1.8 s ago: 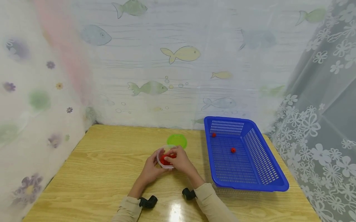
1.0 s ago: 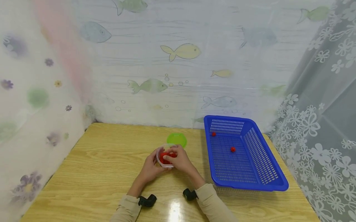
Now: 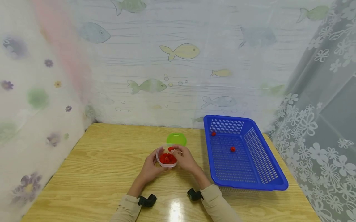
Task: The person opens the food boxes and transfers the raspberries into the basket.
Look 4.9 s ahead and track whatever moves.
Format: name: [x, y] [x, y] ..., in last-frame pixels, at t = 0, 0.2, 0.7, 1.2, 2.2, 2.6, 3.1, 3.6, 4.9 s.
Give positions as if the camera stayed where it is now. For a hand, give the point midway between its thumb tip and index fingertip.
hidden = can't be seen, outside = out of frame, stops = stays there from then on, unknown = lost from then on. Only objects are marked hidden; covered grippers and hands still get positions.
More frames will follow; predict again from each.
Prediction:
red raspberry: [172, 149] [173, 149] [174, 145] [175, 146] [206, 123] [221, 115] [229, 124] [228, 132] [236, 137]
right hand: [169, 149] [170, 149] [172, 145] [174, 146] [203, 124] [219, 117] [227, 124] [229, 124] [189, 143]

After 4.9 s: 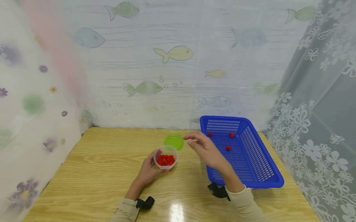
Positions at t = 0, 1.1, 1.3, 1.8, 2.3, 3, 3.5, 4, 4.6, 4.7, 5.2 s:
red raspberry: hidden hidden hidden hidden hidden hidden [170, 149] [171, 147] [178, 146] [182, 145] [209, 132]
right hand: [184, 140] [162, 161] [163, 162] [162, 161] [162, 160] [162, 156] [168, 150] [170, 148] [178, 146] [182, 144] [208, 133]

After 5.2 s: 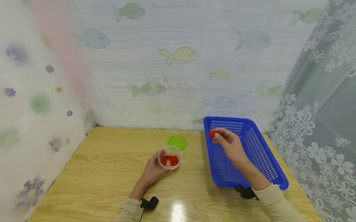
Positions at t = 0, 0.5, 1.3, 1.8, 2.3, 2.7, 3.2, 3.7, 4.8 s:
red raspberry: [212, 133] [230, 128] [238, 123] [239, 125] [211, 134] stops
right hand: [212, 133] [228, 127] [237, 122] [239, 122] [238, 120] [223, 128] [187, 146] [170, 151] [164, 163]

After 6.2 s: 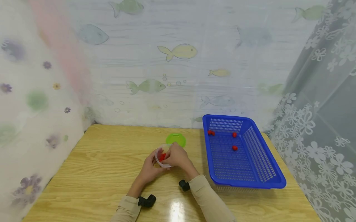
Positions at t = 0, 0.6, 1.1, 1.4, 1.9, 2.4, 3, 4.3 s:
red raspberry: hidden hidden hidden hidden [162, 153] [167, 147] [167, 144] [227, 123]
right hand: [163, 163] [160, 158] [160, 158] [160, 159] [160, 154] [165, 147] [165, 144] [219, 122]

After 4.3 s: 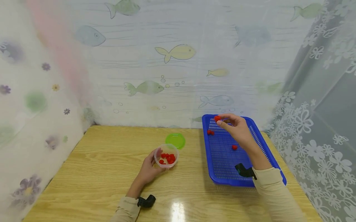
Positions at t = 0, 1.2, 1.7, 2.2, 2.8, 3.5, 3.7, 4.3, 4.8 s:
red raspberry: [217, 119] [224, 153] stops
right hand: [216, 120] [231, 122] [225, 118] [182, 133] [165, 156] [164, 158] [164, 158] [163, 159] [161, 153]

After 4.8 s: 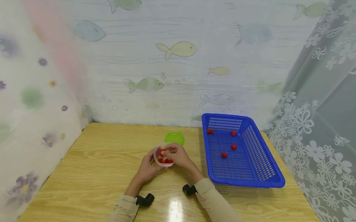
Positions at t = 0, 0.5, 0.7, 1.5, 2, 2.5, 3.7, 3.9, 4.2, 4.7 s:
red raspberry: [163, 152] [170, 143] [172, 141] [178, 141] [201, 147] [235, 125] [233, 130] [220, 141] [220, 141] hidden
right hand: [160, 152] [168, 144] [169, 142] [175, 143] [199, 148] [232, 128] [234, 123] [235, 122] [232, 119] [202, 137]

